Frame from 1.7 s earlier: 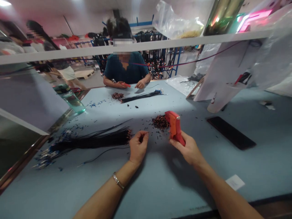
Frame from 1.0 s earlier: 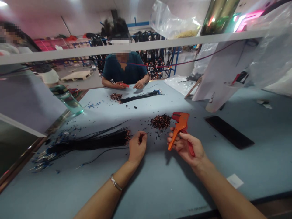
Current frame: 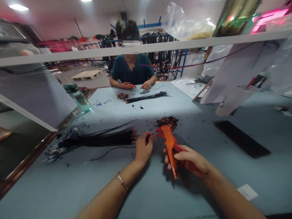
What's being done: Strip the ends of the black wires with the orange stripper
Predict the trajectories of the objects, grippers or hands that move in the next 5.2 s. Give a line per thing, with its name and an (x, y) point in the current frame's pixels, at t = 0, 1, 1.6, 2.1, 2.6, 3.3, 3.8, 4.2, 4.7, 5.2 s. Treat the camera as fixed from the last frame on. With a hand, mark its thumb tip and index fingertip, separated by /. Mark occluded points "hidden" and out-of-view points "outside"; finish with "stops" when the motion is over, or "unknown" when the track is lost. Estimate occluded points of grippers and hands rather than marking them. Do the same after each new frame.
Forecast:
orange and red wire stripper: (170, 142) (169, 144) (169, 144) (172, 141) (180, 133) (160, 149) (162, 148) (163, 146) stops
single black wire: (119, 147) (120, 147) (121, 145) (121, 145) (121, 146) (124, 145) (125, 145) stops
left hand: (146, 136)/(148, 139) (148, 138)/(151, 138) (147, 137)/(149, 139) (147, 136)/(148, 137) (147, 137)/(148, 139) (155, 142)/(153, 142) (156, 145)/(154, 143) (157, 145)/(155, 145) (159, 147)/(158, 145) (157, 145)/(155, 148)
right hand: (168, 157)/(160, 153) (165, 156)/(160, 155) (161, 155)/(163, 159) (164, 152)/(167, 156) (170, 147)/(166, 143) (163, 158)/(158, 145) (165, 155)/(159, 142) (165, 155)/(161, 142) (166, 153)/(161, 144) (167, 153)/(163, 150)

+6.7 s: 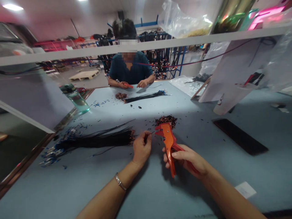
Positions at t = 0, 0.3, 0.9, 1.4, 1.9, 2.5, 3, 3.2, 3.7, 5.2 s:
orange and red wire stripper: (169, 140) (167, 142) (167, 142) (168, 141) (168, 142) (176, 134) (168, 142) (160, 147) (162, 144) (172, 135)
left hand: (144, 136)/(146, 137) (145, 136)/(148, 137) (146, 136)/(148, 137) (146, 136)/(148, 137) (145, 137)/(148, 138) (145, 135)/(145, 137) (152, 139)/(152, 141) (153, 142)/(152, 142) (156, 145)/(155, 143) (152, 139)/(151, 141)
right hand: (165, 155)/(159, 152) (164, 157)/(158, 154) (165, 158)/(159, 154) (164, 156)/(161, 157) (160, 156)/(165, 161) (169, 147)/(164, 145) (163, 153)/(160, 143) (163, 155)/(158, 142) (165, 152)/(160, 141) (165, 149)/(163, 144)

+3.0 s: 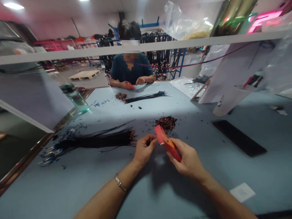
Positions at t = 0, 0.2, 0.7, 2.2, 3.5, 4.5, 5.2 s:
orange and red wire stripper: (167, 143) (160, 148) (162, 145) (172, 135) (168, 158) (173, 145) (180, 136)
single black wire: (126, 145) (126, 145) (127, 145) (127, 145) (116, 147) (118, 146) (120, 146)
left hand: (152, 140)/(152, 142) (153, 143)/(152, 143) (156, 146)/(155, 143) (152, 140)/(151, 142) (134, 132)/(136, 133) (139, 133)/(140, 132) (143, 134)/(145, 133)
right hand: (163, 153)/(160, 144) (163, 155)/(158, 143) (165, 153)/(160, 141) (165, 149)/(163, 145) (173, 162)/(163, 150) (172, 155)/(173, 143) (179, 146)/(179, 136)

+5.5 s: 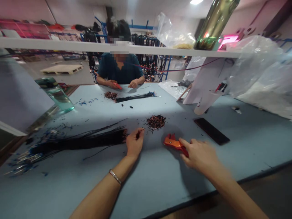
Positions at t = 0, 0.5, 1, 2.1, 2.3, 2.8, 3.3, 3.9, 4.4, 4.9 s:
orange and red wire stripper: (176, 144) (160, 145) (150, 140) (142, 119) (147, 121) (144, 123) (185, 129) (167, 128) (164, 129) (161, 136)
single black wire: (113, 145) (112, 145) (110, 146) (108, 147) (108, 147) (108, 147) (105, 147) (104, 148) (116, 144) (117, 143)
left hand: (136, 132)/(139, 132) (133, 130)/(135, 130) (130, 129)/(132, 128) (128, 129)/(130, 128) (128, 129)/(130, 128) (127, 129)/(128, 128) (127, 128)/(127, 127) (126, 128)/(127, 127) (137, 132)/(139, 132) (137, 132)/(139, 132)
right hand: (176, 151)/(173, 140) (163, 151)/(157, 139) (155, 145)/(146, 134) (143, 122)/(138, 117) (148, 123)/(143, 119) (144, 126)/(139, 121) (188, 132)/(181, 124) (169, 134)/(164, 124) (162, 139)/(154, 136) (161, 149)/(152, 145)

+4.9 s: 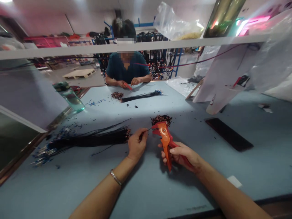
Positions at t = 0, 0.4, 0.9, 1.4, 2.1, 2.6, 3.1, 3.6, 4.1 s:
left hand: (140, 133)/(143, 133) (142, 134)/(144, 136) (144, 137)/(146, 139) stops
right hand: (164, 152)/(155, 147) (165, 153)/(155, 148) (165, 157)/(155, 151) (167, 157)/(157, 153) (165, 157)/(161, 157) (164, 157)/(160, 157) (164, 157)/(162, 158) (162, 157)/(165, 162) (160, 157)/(166, 164)

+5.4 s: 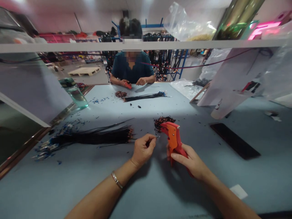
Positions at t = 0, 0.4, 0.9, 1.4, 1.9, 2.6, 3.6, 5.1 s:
orange and red wire stripper: (174, 138) (162, 149) (163, 146) (163, 144) (163, 144) (183, 131) (162, 143) (156, 142)
left hand: (149, 140)/(150, 144) (155, 147)/(154, 144) (155, 146)/(152, 149) (154, 145)/(149, 150) (155, 143)/(150, 151) (146, 135)/(147, 137) (155, 143)/(151, 152) (145, 135)/(148, 135)
right hand: (164, 154)/(163, 152) (162, 156)/(159, 145) (163, 153)/(159, 143) (164, 152)/(160, 146) (164, 151)/(161, 149) (170, 142)/(168, 138) (162, 152)/(162, 139) (163, 153)/(161, 137)

